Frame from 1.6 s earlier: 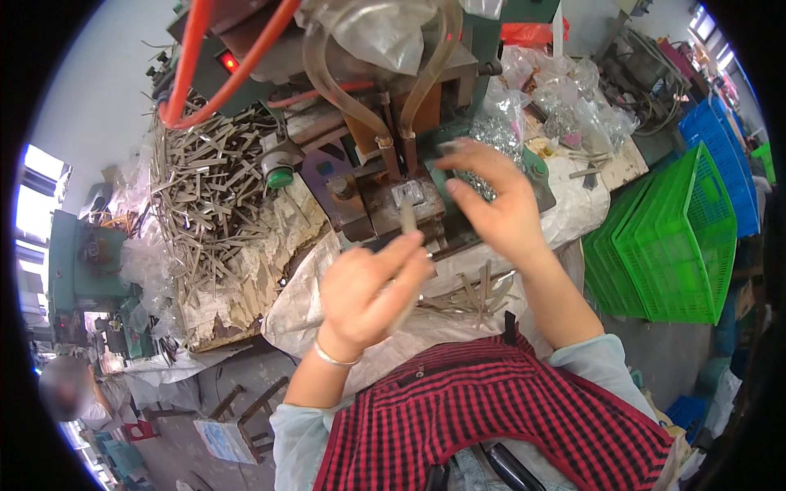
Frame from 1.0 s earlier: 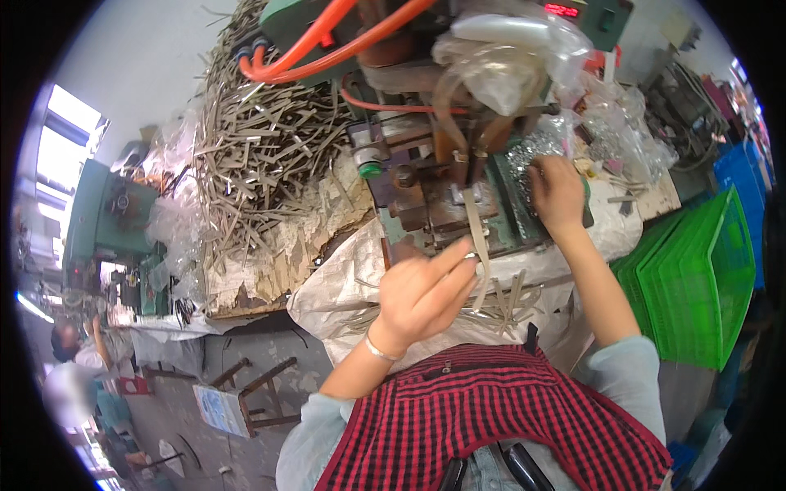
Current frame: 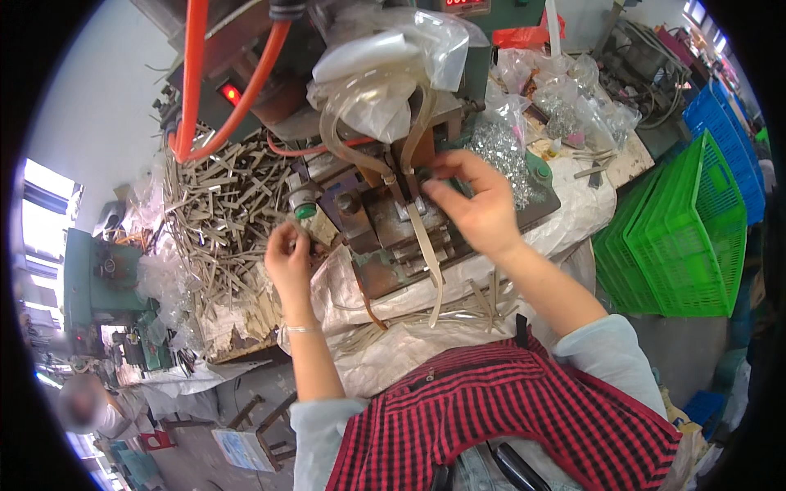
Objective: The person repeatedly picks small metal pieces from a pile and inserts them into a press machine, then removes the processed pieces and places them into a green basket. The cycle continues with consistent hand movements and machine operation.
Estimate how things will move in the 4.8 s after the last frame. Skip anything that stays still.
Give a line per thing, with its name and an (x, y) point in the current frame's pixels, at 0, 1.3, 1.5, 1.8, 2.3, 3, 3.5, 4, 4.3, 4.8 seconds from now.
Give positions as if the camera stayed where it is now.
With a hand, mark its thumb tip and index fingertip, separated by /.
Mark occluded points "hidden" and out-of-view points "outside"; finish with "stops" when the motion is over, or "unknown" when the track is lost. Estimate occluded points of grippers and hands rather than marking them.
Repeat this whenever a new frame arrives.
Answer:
thin metal strip: (292, 236) (432, 257) (432, 257) (432, 257) (432, 257) hidden hidden hidden hidden hidden
thin metal strip: hidden hidden hidden hidden (279, 249) (419, 244) (422, 242) (431, 256) stops
thin metal strip: hidden hidden hidden hidden hidden hidden hidden hidden (260, 241) (272, 254)
left hand: (299, 231)/(298, 227) (374, 292)/(372, 288) (316, 241)/(311, 237) (324, 229)/(315, 229) (281, 250)/(273, 244) (432, 271)/(432, 265) (431, 279)/(431, 269) (258, 250)/(257, 242) (271, 238)/(269, 230) (280, 248)/(288, 246)
right hand: (431, 187)/(431, 166) (486, 171)/(490, 165) (528, 162)/(523, 160) (516, 172)/(513, 164) (431, 189)/(430, 175) (475, 191)/(469, 174) (490, 165)/(491, 158) (494, 161)/(494, 154) (531, 195)/(527, 184) (418, 189)/(422, 158)

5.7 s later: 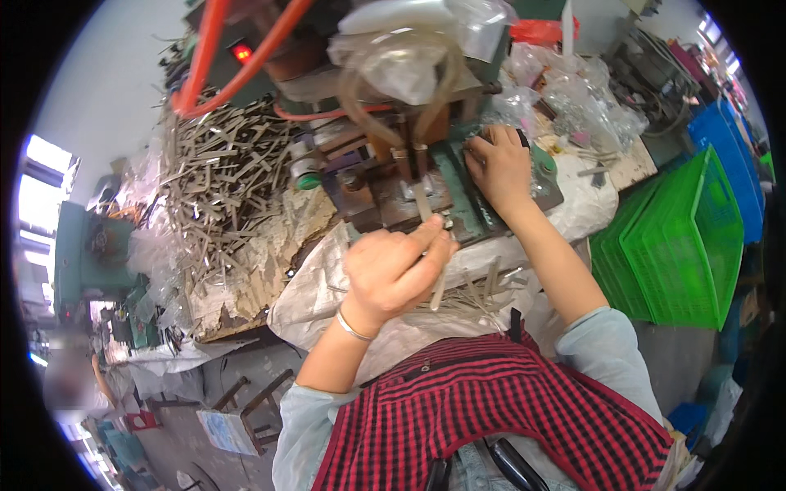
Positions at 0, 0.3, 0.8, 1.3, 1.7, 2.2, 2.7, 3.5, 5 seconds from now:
thin metal strip: hidden hidden hidden (286, 225) (290, 293) (434, 234) (440, 242) (440, 242) hidden
thin metal strip: hidden hidden hidden hidden hidden hidden hidden (295, 225) (438, 242)
left hand: (444, 250)/(446, 242) (292, 271)/(289, 263) (283, 220)/(284, 214) (281, 221)/(287, 216) (319, 248)/(313, 248) (443, 236)/(447, 235) (256, 241)/(254, 231) (299, 217)/(305, 221) (248, 255)/(245, 246)
right hand: (477, 157)/(479, 151) (528, 164)/(525, 157) (534, 171)/(533, 163) (432, 173)/(439, 143) (431, 188)/(433, 147) (490, 177)/(491, 167) (505, 158)/(509, 151) (435, 171)/(437, 156) (504, 155)/(505, 146)

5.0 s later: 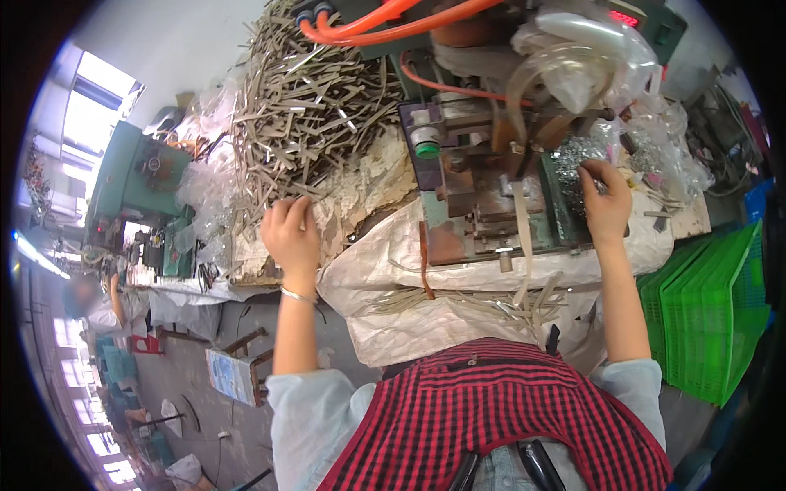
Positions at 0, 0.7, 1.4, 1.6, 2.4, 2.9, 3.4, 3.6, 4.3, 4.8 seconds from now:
thin metal strip: hidden (353, 161) (513, 223) (512, 223) (520, 239) (520, 239) hidden hidden hidden hidden
thin metal strip: hidden hidden hidden hidden hidden (328, 156) (345, 188) (381, 261) (523, 237) (519, 237)
left hand: (312, 209)/(311, 199) (370, 164)/(368, 165) (517, 255)/(519, 247) (524, 252)/(529, 244) (299, 202)/(301, 193) (336, 164)/(326, 151) (339, 180)/(357, 180) (410, 209)/(418, 217) (499, 258)/(507, 246) (282, 202)/(273, 210)
right hand: (585, 172)/(587, 165) (540, 172)/(542, 160) (564, 191)/(566, 172) (583, 195)/(589, 183) (600, 162)/(600, 153) (566, 186)/(565, 175) (519, 169)/(530, 141) (529, 202)/(537, 153) (579, 173)/(582, 164) (589, 184)/(591, 176)

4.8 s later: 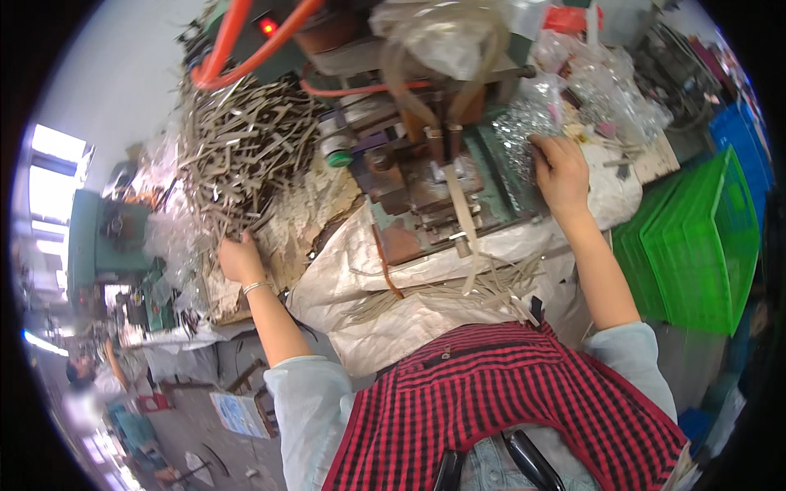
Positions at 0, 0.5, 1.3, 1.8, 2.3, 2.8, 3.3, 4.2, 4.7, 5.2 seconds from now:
thin metal strip: hidden (295, 187) (463, 209) (465, 222) (465, 222) (465, 222) hidden hidden hidden hidden
thin metal strip: hidden hidden hidden hidden hidden (298, 200) (389, 254) (463, 223) stops
left hand: (243, 233)/(237, 243) (310, 190)/(305, 192) (474, 237)/(477, 229) (392, 260)/(401, 254) (281, 224)/(273, 229) (300, 197)/(302, 194) (407, 237)/(403, 232) (337, 249)/(340, 242) (261, 230)/(262, 220) (312, 191)/(309, 186)
right hand: (537, 151)/(537, 142) (468, 152)/(468, 129) (532, 162)/(536, 149) (507, 141)/(509, 136) (537, 131)/(537, 128) (463, 151)/(469, 122) (462, 165)/(472, 119) (516, 164)/(523, 155) (534, 137)/(535, 134) (460, 154)/(462, 130)

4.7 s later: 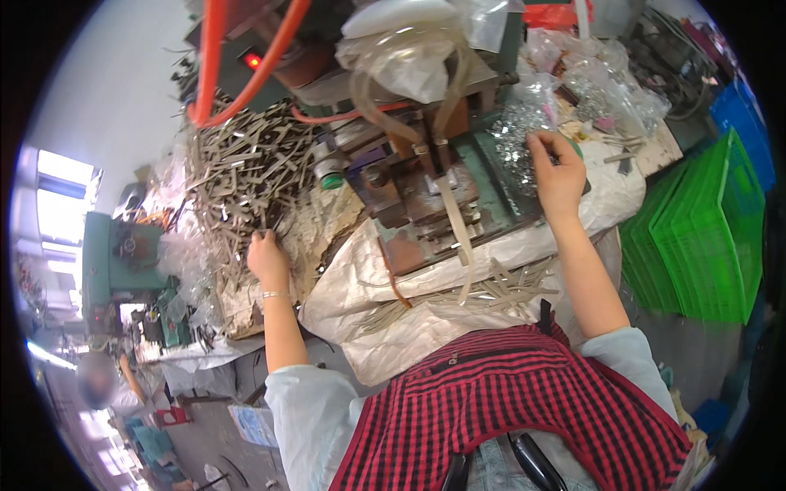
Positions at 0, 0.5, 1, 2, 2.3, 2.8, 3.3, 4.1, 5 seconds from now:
thin metal strip: hidden (303, 215) (378, 273) (315, 247) (316, 172) (318, 218) (318, 169) (461, 223) (461, 234)
small shiny metal piece: hidden hidden hidden (499, 127) (436, 160) (429, 169) (432, 162) hidden hidden
left hand: (272, 244)/(272, 234) (318, 205)/(315, 200) (388, 261)/(374, 247) (269, 268)/(281, 240) (275, 172)/(284, 167) (292, 222)/(295, 210) (278, 167)/(286, 161) (464, 231)/(467, 234) (264, 229)/(266, 217)
right hand: (532, 139)/(533, 136) (456, 163)/(457, 139) (460, 154)/(461, 123) (507, 133)/(502, 125) (438, 171)/(441, 131) (442, 172)/(449, 133) (439, 164)/(445, 131) (528, 150)/(534, 146) (476, 130)/(478, 125)

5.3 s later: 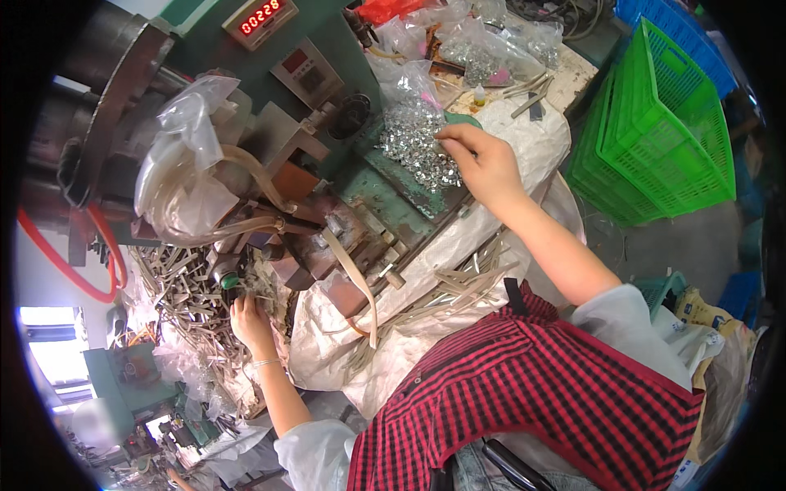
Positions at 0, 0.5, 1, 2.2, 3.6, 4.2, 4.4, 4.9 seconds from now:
thin metal strip: hidden (269, 301) (263, 335) (397, 250) hidden hidden hidden hidden
thin metal strip: hidden hidden hidden hidden (357, 265) (225, 343) (345, 284) (211, 292)
left hand: (253, 301)/(250, 294) (254, 302)/(260, 299) (268, 302)/(261, 303) (233, 359)/(234, 356) (380, 276)/(368, 269) (235, 303)/(237, 293) (349, 283)/(347, 277) (200, 293)/(204, 278)
right hand: (440, 144)/(435, 136) (337, 207)/(324, 187) (336, 239)/(308, 184) (396, 146)/(394, 139) (406, 142)/(396, 116) (381, 181)/(375, 173) (396, 159)/(392, 152) (327, 211)/(319, 192)

